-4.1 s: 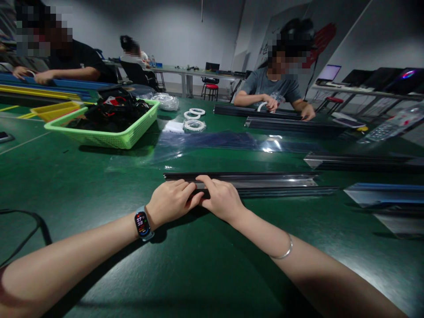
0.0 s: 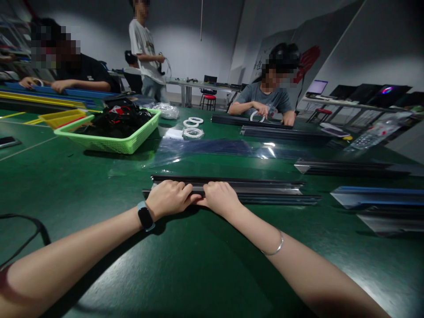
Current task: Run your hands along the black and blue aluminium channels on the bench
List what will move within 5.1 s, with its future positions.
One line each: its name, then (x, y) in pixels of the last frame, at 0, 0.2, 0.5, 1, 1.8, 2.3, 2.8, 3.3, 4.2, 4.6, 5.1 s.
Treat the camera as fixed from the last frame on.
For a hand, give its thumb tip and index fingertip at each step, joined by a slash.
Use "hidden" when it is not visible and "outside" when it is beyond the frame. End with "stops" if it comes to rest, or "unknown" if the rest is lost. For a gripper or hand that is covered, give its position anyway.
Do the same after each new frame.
right hand: (194, 200)/(207, 192) (196, 200)/(209, 193) (196, 201)/(210, 194) (197, 200)/(207, 191) (199, 198)/(203, 191) (199, 198)/(204, 193) (199, 199)/(203, 193) (200, 199)/(200, 188) (199, 198)/(198, 181) (199, 198)/(198, 183) (200, 196)/(202, 193)

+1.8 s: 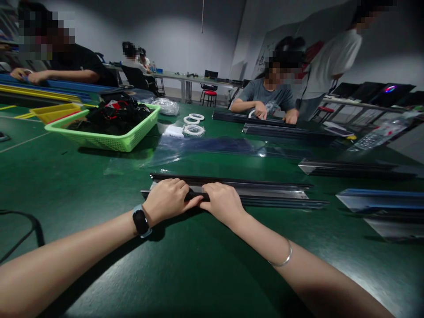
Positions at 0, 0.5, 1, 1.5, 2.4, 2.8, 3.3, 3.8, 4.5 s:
right hand: (201, 201)/(205, 193) (201, 201)/(206, 196) (201, 202)/(205, 195) (202, 202)/(202, 190) (201, 201)/(200, 182) (201, 201)/(200, 185) (202, 199)/(204, 195) (197, 201)/(208, 195) (200, 202)/(208, 196)

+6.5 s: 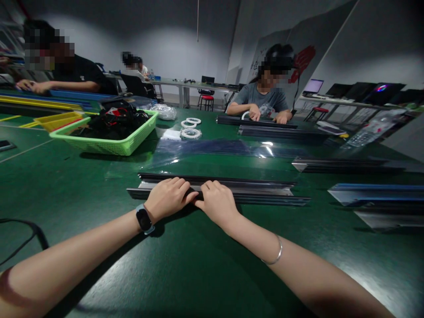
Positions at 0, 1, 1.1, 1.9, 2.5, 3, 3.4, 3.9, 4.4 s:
right hand: (196, 198)/(204, 192) (200, 197)/(205, 194) (199, 199)/(204, 194) (197, 202)/(197, 194) (198, 199)/(197, 189) (200, 198)/(194, 183) (198, 198)/(193, 183) (194, 198)/(193, 186) (195, 199)/(197, 192)

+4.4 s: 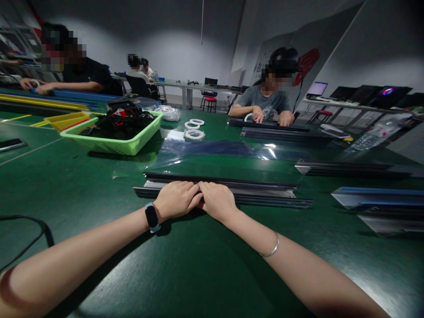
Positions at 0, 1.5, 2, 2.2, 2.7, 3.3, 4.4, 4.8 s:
black aluminium channel with silver interior: (218, 191) (211, 190) (211, 190) (210, 191) (208, 189) stops
left hand: (201, 196)/(196, 193) (197, 193)/(185, 189) (198, 192)/(185, 188) (198, 194)/(185, 189) (193, 190)/(180, 186) (190, 190)/(177, 188) (190, 194)/(177, 190) (191, 193)/(182, 191)
right hand: (199, 199)/(201, 192) (196, 200)/(211, 193) (196, 199)/(208, 191) (197, 200)/(208, 193) (196, 197)/(213, 192) (194, 199)/(212, 192) (196, 199)/(207, 193) (197, 199)/(205, 193)

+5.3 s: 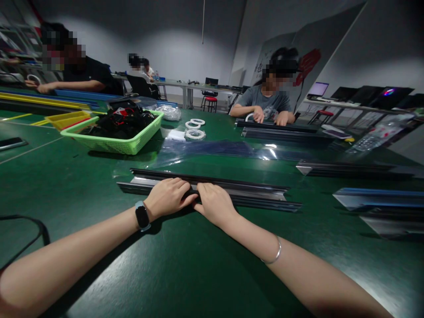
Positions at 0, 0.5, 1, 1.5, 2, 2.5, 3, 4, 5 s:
right hand: (196, 202)/(198, 190) (199, 199)/(199, 192) (198, 200)/(206, 194) (198, 200)/(206, 194) (196, 201)/(199, 191) (196, 199)/(200, 193) (197, 200)/(200, 193) (202, 198)/(198, 188) (200, 198)/(197, 186)

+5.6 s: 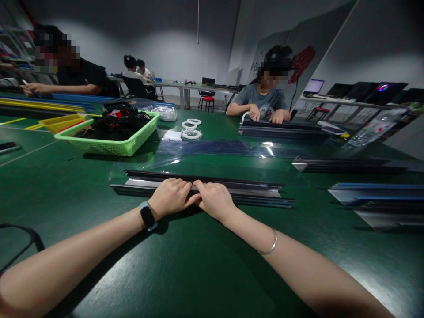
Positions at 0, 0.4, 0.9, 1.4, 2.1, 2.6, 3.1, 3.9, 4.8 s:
black aluminium channel with silver interior: (200, 190) (195, 192) (195, 192) (189, 192) (188, 192) (188, 193) (189, 193) (189, 192) (185, 192)
right hand: (198, 197)/(196, 187) (192, 201)/(196, 189) (195, 200)/(199, 188) (190, 200)/(200, 192) (193, 203)/(202, 195) (194, 202)/(203, 191) (194, 204)/(202, 192) (198, 199)/(198, 196) (192, 201)/(202, 194)

